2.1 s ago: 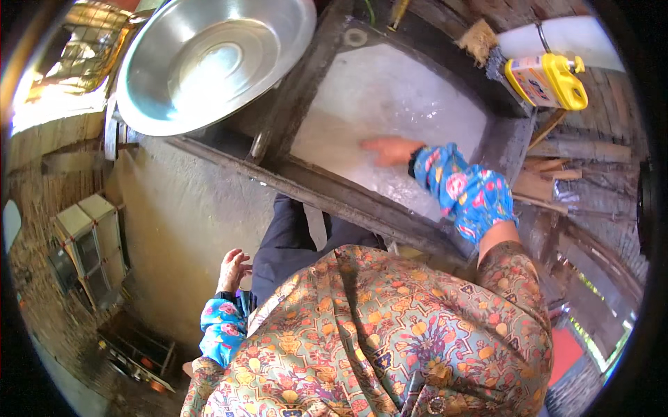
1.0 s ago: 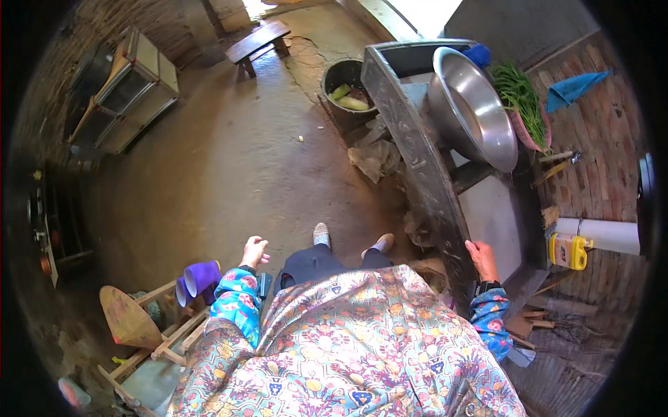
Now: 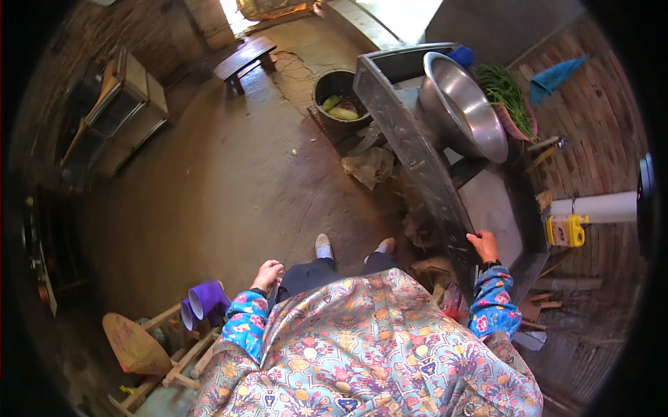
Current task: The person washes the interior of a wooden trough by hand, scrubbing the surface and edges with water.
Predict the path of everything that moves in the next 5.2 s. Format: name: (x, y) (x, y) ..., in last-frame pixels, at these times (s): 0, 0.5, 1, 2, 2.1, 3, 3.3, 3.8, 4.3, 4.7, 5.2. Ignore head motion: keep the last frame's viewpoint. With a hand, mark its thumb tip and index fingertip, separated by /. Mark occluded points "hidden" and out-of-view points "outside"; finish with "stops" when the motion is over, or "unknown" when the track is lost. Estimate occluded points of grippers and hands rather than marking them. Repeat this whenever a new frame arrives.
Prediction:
left hand: (282, 264)/(280, 261) (285, 257)/(285, 254) (301, 240)/(299, 238) (334, 235)/(331, 235) (338, 233)/(334, 234) (346, 241)/(340, 240) (348, 233)/(342, 232) (341, 234)/(334, 234) (340, 230)/(333, 231) (336, 237)/(329, 236) (341, 238)/(335, 238)
right hand: (470, 233)/(477, 234) (467, 235)/(474, 237) (465, 236)/(473, 237) (499, 251)/(495, 251) (495, 266)/(493, 266) (495, 172)/(490, 173) (504, 230)/(500, 232) (481, 208)/(474, 213) (485, 261)/(482, 266) (490, 173)/(486, 175) (447, 216)/(441, 208)

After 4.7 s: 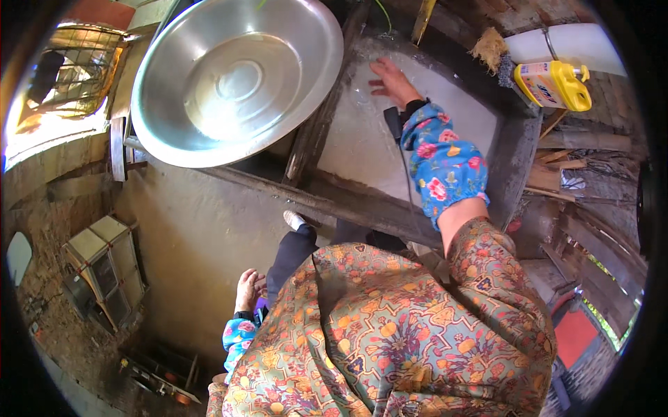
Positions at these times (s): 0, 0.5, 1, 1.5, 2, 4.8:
left hand: (254, 271)/(255, 266) (257, 271)/(257, 267) (237, 253)/(237, 250) (227, 165)/(217, 145) (212, 157)/(222, 157) (201, 150)/(211, 159)
right hand: (376, 66)/(375, 67) (356, 155)/(345, 148) (340, 156)/(335, 153) (430, 91)/(428, 86) (414, 101)/(415, 101) (381, 71)/(374, 56)

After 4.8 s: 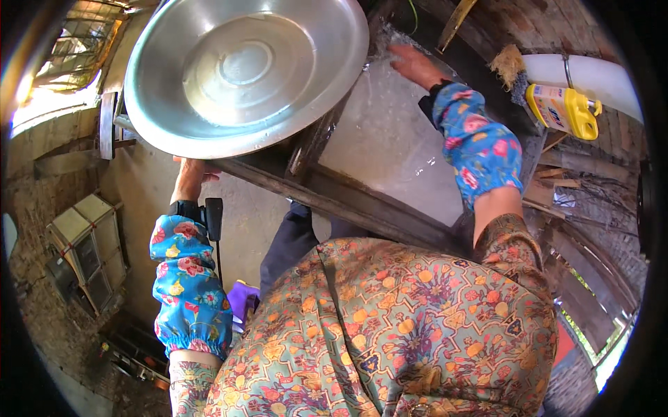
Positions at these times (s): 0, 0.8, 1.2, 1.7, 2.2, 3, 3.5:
left hand: (198, 135)/(206, 145) (205, 151)/(210, 152) (207, 135)/(214, 137) (219, 171)/(211, 150) (239, 126)/(228, 117) (226, 119)/(201, 133) (230, 118)/(204, 127)
right hand: (394, 69)/(388, 53) (436, 80)/(433, 69) (456, 143)/(458, 133) (398, 67)/(395, 63) (399, 155)/(393, 152) (388, 88)/(381, 78) (454, 97)/(459, 91)

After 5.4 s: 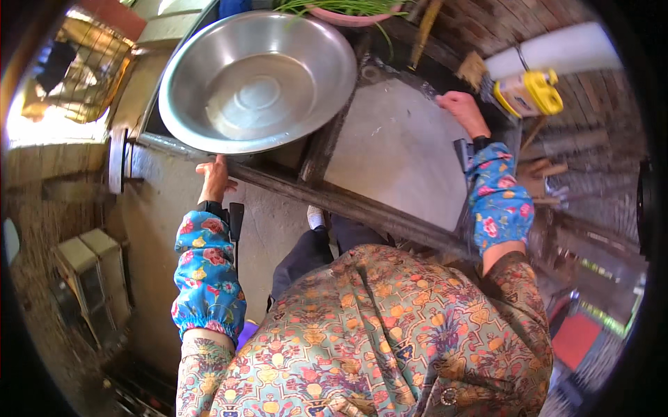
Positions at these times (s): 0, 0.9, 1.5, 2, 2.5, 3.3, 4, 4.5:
left hand: (232, 170)/(224, 157) (368, 186)/(358, 196) (422, 195)/(431, 191) (407, 201)/(408, 201) (437, 172)/(438, 169) (413, 135)/(408, 123) (419, 125)/(419, 104) (476, 162)/(487, 167)
right hand: (443, 97)/(443, 101) (494, 247)/(501, 243) (494, 250)/(502, 249) stops

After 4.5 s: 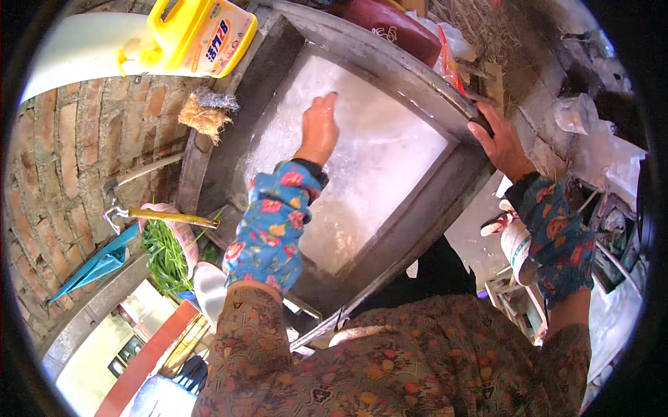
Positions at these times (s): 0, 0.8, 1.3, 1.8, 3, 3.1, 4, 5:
left hand: (326, 110)/(333, 89) (283, 180)/(260, 172) (373, 125)/(378, 110) (278, 192)/(258, 180) (305, 193)/(299, 185) (356, 198)/(360, 173) (334, 203)/(336, 176) (366, 185)/(370, 158)

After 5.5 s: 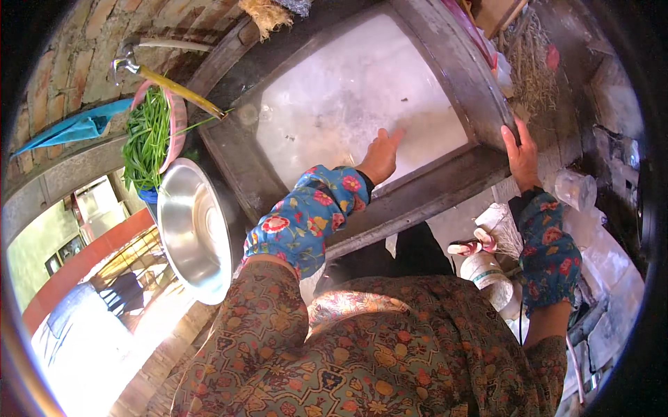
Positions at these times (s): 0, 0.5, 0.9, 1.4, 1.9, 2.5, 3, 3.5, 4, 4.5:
left hand: (386, 151)/(400, 130) (376, 162)/(381, 151) (272, 125)/(272, 103) (307, 155)/(307, 125) (335, 151)/(331, 119) (369, 151)/(352, 107) (353, 171)/(341, 136) (345, 178)/(333, 145) (309, 150)/(300, 130) (326, 151)/(327, 148)
right hand: (506, 126)/(513, 114) (505, 127)/(512, 116) (510, 130)/(514, 122) (503, 131)/(512, 122) (495, 131)/(502, 124) (383, 152)/(382, 146) (367, 179)/(367, 181) (357, 187)/(361, 183) (353, 151)/(356, 150) (346, 152)/(350, 149)

